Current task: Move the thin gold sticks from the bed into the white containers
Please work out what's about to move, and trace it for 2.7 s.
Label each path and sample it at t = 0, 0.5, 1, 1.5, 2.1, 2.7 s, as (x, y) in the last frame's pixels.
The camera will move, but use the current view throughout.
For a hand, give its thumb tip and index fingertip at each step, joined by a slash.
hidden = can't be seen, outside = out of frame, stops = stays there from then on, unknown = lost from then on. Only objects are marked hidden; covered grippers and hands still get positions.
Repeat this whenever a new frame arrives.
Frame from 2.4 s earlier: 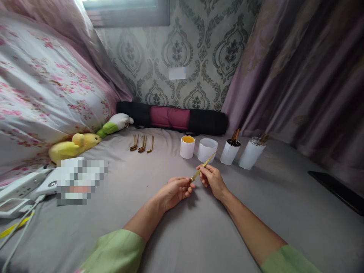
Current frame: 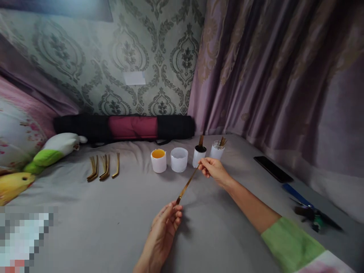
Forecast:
thin gold stick: (188, 183) (204, 162) (211, 141) (210, 133) (206, 139) (203, 141)
left hand: (175, 206)/(177, 202) (169, 206)/(171, 201) stops
right hand: (201, 158)/(199, 164) (217, 142)/(215, 147) (227, 119)/(224, 125) (220, 113)/(217, 119) (209, 123)/(209, 127) (206, 131)/(205, 135)

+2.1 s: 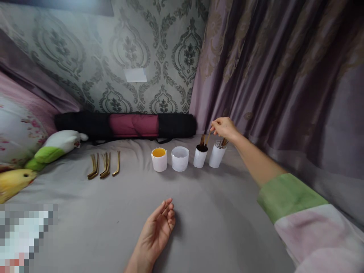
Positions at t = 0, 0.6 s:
right hand: (211, 122)/(211, 127) (207, 130)/(207, 134)

